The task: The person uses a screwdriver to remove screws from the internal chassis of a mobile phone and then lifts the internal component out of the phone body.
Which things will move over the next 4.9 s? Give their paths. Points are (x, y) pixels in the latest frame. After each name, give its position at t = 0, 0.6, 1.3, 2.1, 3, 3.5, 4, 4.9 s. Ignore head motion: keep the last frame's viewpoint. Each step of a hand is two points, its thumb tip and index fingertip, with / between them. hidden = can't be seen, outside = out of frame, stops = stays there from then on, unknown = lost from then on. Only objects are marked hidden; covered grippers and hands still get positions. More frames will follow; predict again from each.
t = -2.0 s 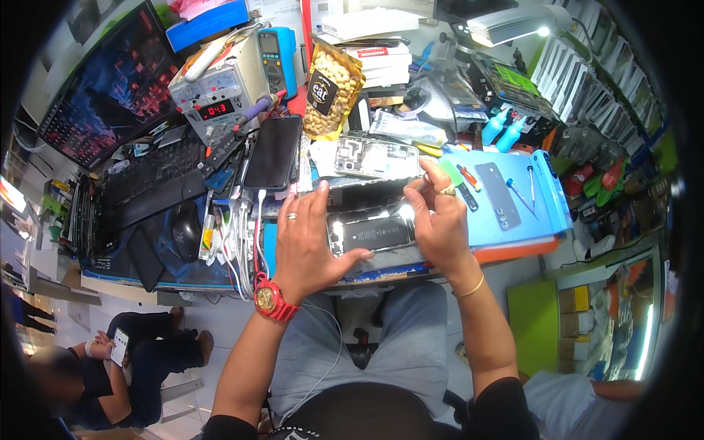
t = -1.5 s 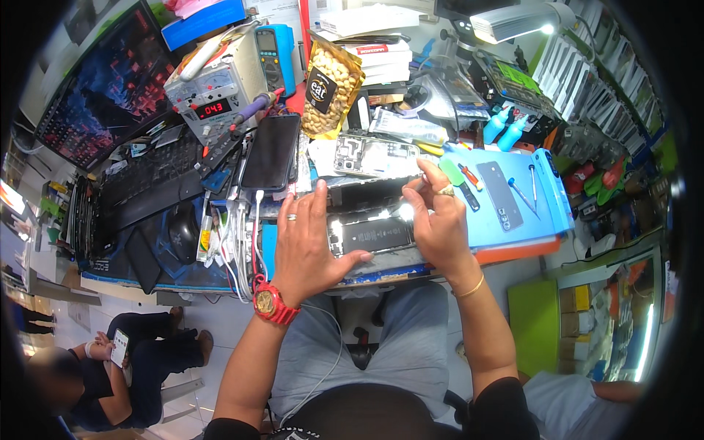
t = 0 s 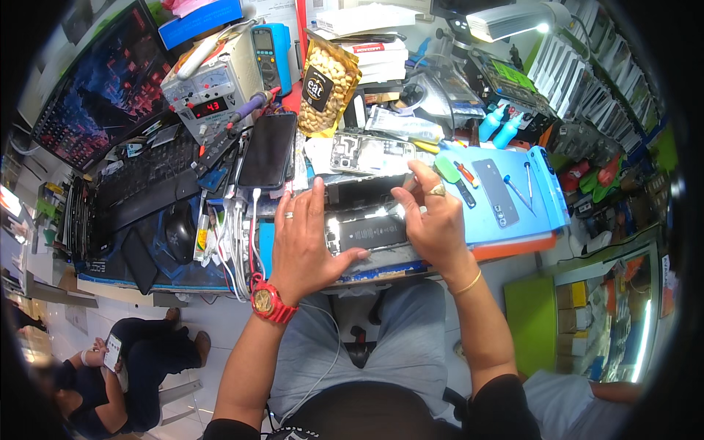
slim silver screwdriver: (412, 192) (399, 187) (429, 202) (462, 218) (471, 212) (469, 219) (405, 184) hidden
right hand: (401, 189)/(410, 161) (388, 189)/(395, 173) (409, 203)/(418, 188) (469, 222)/(461, 208) (479, 222)/(464, 200) (455, 218)/(460, 194) (393, 186)/(404, 156) (376, 185)/(386, 170)

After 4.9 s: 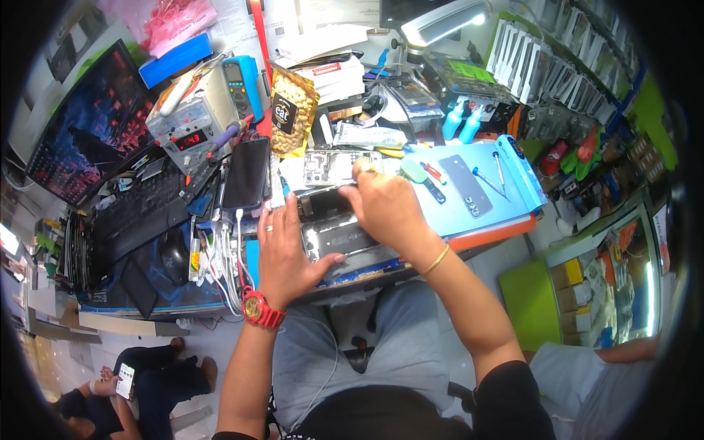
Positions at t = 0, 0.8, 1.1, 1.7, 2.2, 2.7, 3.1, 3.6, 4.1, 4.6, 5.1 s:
slim silver screwdriver: hidden (365, 196) (390, 203) (441, 214) (434, 214) (429, 213) (449, 224) (418, 202) (378, 194) stops
right hand: (346, 194)/(354, 179) (353, 204)/(364, 185) (373, 201)/(379, 186) (440, 214)/(447, 213) (439, 219)/(431, 205) (444, 221)/(413, 203) (455, 230)/(448, 221) (401, 206)/(414, 169) (362, 200)/(366, 166) (362, 201)/(367, 167) (346, 204)/(353, 184)

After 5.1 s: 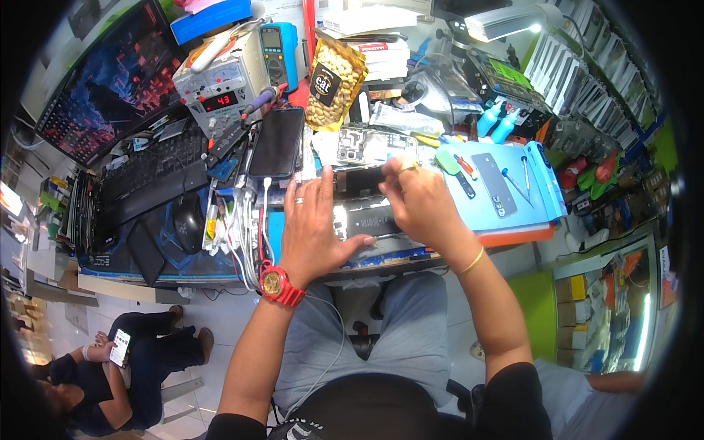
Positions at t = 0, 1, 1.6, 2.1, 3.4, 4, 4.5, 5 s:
slim silver screwdriver: (412, 182) (408, 186) (466, 225) (446, 219) (475, 219) (403, 179) (392, 181) (413, 190)
right hand: (380, 185)/(389, 166) (400, 192)/(403, 174) (459, 226)/(462, 220) (447, 229)/(440, 210) (462, 220)/(461, 197) (391, 185)/(395, 159) (386, 185)/(391, 165) (370, 190)/(375, 174)

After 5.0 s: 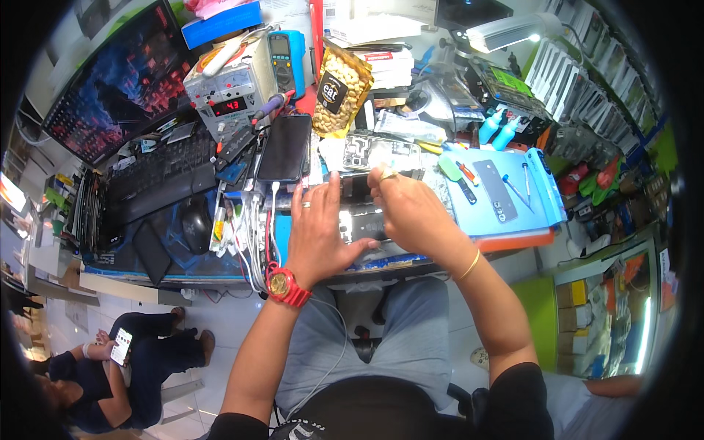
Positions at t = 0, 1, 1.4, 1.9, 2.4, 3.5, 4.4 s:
slim silver screwdriver: (416, 195) (455, 212) (452, 228) (461, 234) (526, 182) stops
white-framed phone screen panel: (361, 188) (379, 184) (377, 186) (377, 187) (380, 185) hidden (379, 186)
right hand: (374, 195)/(379, 180) (449, 212)/(460, 215) (453, 234)/(455, 226) (465, 243)/(465, 232) (526, 187)/(527, 179) (394, 220)/(401, 213) (422, 203)/(423, 197)

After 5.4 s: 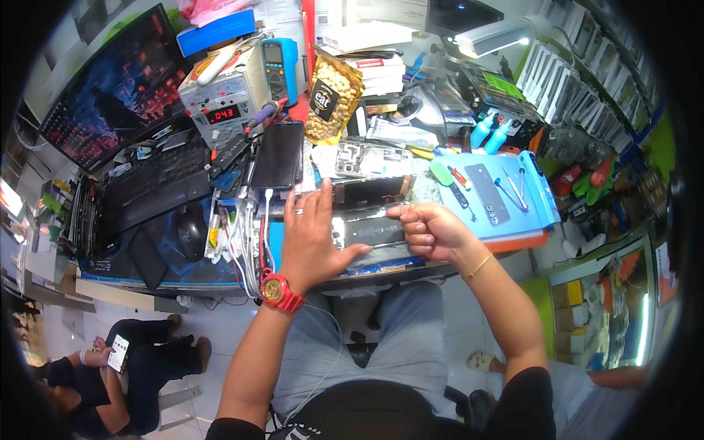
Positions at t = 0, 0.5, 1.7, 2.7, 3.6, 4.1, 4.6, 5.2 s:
right hand: (405, 217)/(390, 212) (402, 211)/(388, 210) (402, 207)/(389, 207) (388, 225)/(387, 214) (384, 221)/(386, 215) (361, 227)/(365, 221) (354, 227)/(360, 222) (512, 197)/(515, 197)

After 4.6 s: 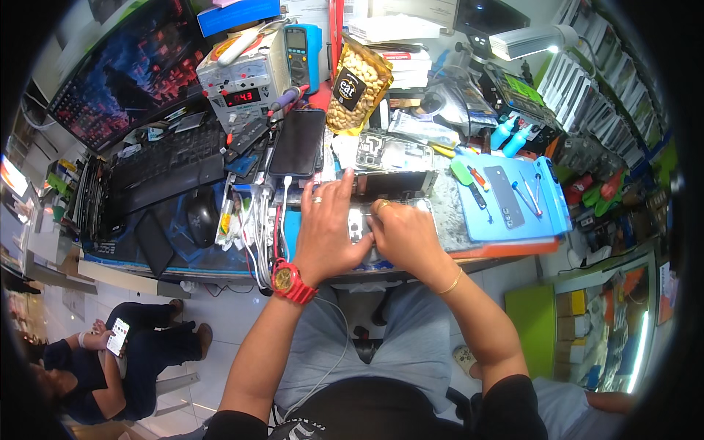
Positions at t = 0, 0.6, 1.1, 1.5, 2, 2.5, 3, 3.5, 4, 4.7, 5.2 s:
white-framed phone screen panel: (394, 185) (393, 184) (398, 190) (398, 190) (397, 203) (397, 214) (395, 214) (419, 212) (397, 214) (393, 191) (395, 190)
small orange screwdriver: (477, 177) (477, 177) (477, 177) (477, 177) (477, 177) (477, 177) (477, 177) (477, 177) (477, 177) (472, 186) (373, 221)
left hand: (369, 234)/(348, 167) (367, 234)/(346, 167) (375, 234)/(354, 173) (375, 234)/(354, 174) (378, 225)/(362, 189) (382, 235)/(363, 197) (380, 234)/(360, 199) (380, 233)/(370, 203) (381, 234)/(366, 205) (355, 184)/(354, 181) (356, 182)/(358, 171)
right hand: (372, 221)/(378, 216) (528, 201)/(531, 202) (465, 198)/(472, 200) (284, 257)/(286, 249) (247, 255)/(248, 247) (461, 178)/(466, 170) (497, 171)/(502, 169) (328, 248)/(329, 239) (503, 188)/(508, 188) (475, 197)/(475, 189) (379, 232)/(380, 222)

